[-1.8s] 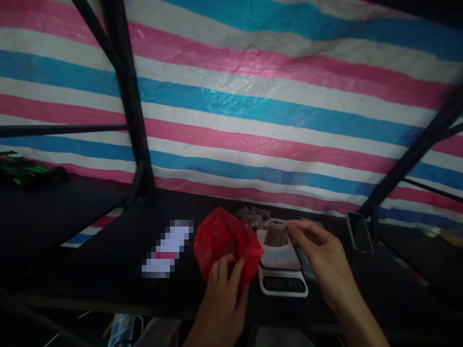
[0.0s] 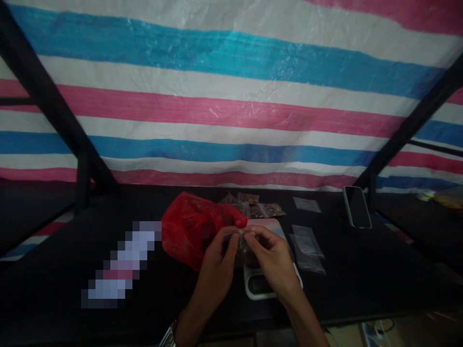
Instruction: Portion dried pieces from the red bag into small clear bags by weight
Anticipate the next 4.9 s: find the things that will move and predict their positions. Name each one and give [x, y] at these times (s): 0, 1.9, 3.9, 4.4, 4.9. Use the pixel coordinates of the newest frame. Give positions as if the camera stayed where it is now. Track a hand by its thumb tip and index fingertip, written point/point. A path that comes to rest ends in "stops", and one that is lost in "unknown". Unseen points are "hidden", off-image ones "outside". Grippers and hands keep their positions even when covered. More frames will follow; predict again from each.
small clear bag of dried pieces: [243, 247] [214, 250] [267, 245] [228, 246] [220, 257]
left hand: [240, 233]/[244, 234] [215, 253]/[215, 233] [248, 308]/[260, 296] [222, 250]/[222, 235] [211, 258]/[217, 253]
right hand: [242, 233]/[241, 233] [212, 236]/[216, 231] [274, 221]/[274, 217] [225, 216]/[230, 209] [203, 234]/[202, 225]

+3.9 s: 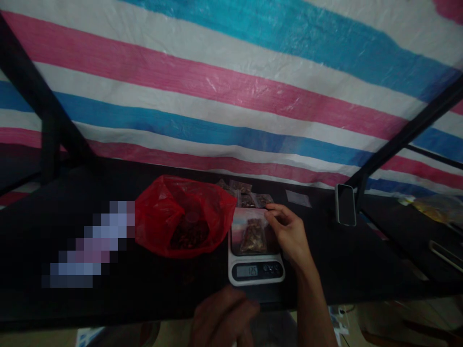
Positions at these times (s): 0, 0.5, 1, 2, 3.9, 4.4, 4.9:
small clear bag of dried pieces: [254, 234] [213, 233] [204, 243] [208, 233] [254, 230] [238, 246] [197, 244]
left hand: [229, 296]/[242, 285] [207, 237]/[209, 221] [194, 244]/[201, 238] [202, 247]/[200, 222] unknown
right hand: [265, 211]/[265, 208] [213, 201]/[219, 194] [187, 219]/[187, 209] [217, 213]/[226, 202] [268, 212]/[267, 208] [243, 216]/[250, 215] [190, 212]/[191, 211]

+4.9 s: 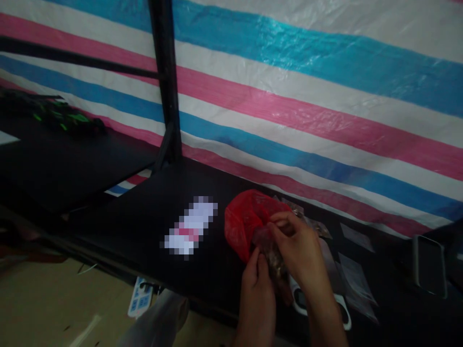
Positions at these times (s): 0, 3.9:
small clear bag of dried pieces: [271, 254] [316, 251]
right hand: [270, 223]/[269, 222] [340, 237]/[329, 245]

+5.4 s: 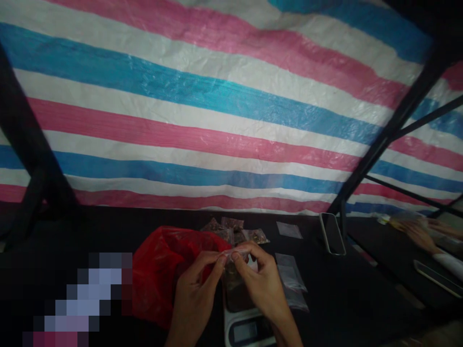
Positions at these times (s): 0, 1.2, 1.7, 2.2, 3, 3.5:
small clear bag of dried pieces: [233, 274] [257, 239] [257, 239] [257, 239] hidden hidden
small empty clear zip bag: [289, 272] [288, 277] [269, 277] [239, 277] [227, 273] [233, 273]
left hand: [226, 258]/[227, 260] [202, 299]/[216, 297] unknown
right hand: [235, 250]/[231, 256] [298, 289]/[288, 279] unknown

